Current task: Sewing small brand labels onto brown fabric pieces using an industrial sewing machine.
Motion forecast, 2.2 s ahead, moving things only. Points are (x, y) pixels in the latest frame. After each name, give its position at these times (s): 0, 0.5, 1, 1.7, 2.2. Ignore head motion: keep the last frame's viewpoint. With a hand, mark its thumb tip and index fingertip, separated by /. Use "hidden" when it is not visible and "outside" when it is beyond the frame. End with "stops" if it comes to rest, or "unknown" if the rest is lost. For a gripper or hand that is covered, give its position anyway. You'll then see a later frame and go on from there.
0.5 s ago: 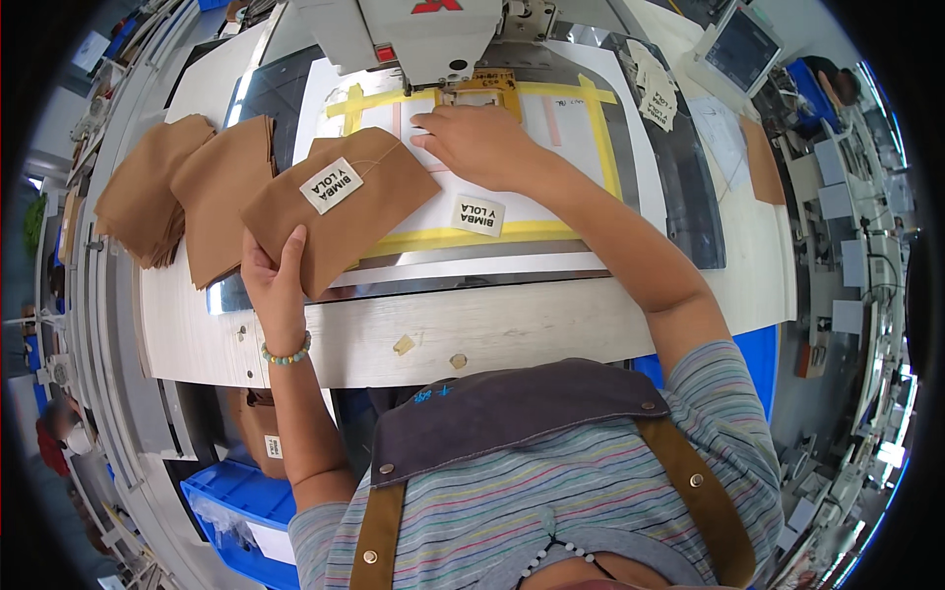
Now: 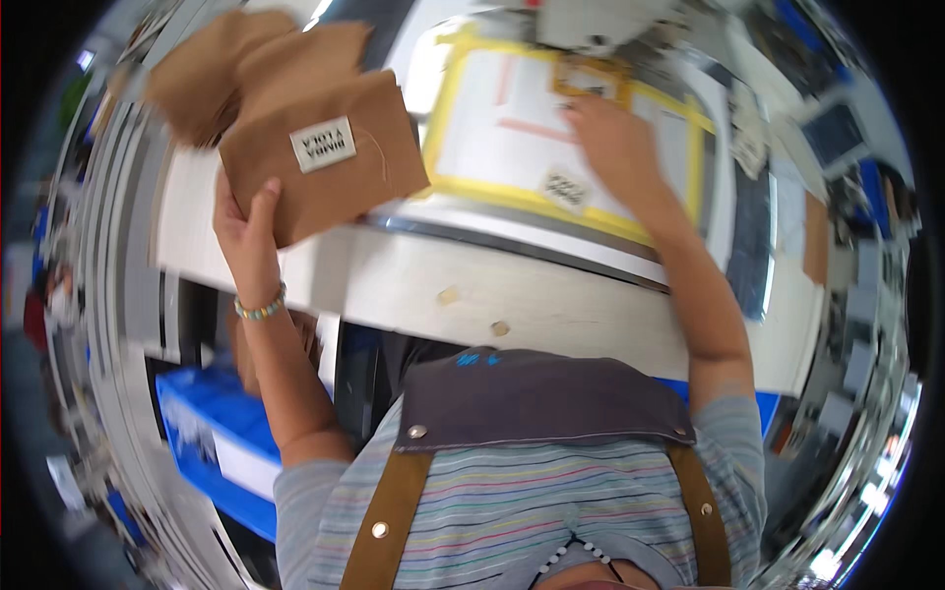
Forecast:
brown fabric piece with sewn label: (325, 158) (223, 352) (293, 327) stops
black thread snips: hidden (615, 145) (611, 148) (621, 113) (596, 96)
left hand: (263, 188)/(238, 156) (234, 390)/(215, 379) (264, 342)/(241, 341) (211, 237)/(199, 224) (307, 173)/(315, 142)
right hand: (565, 121)/(567, 113) (592, 143)/(595, 128) (588, 146)/(594, 127) (627, 118)/(611, 84) (601, 99)/(595, 86)

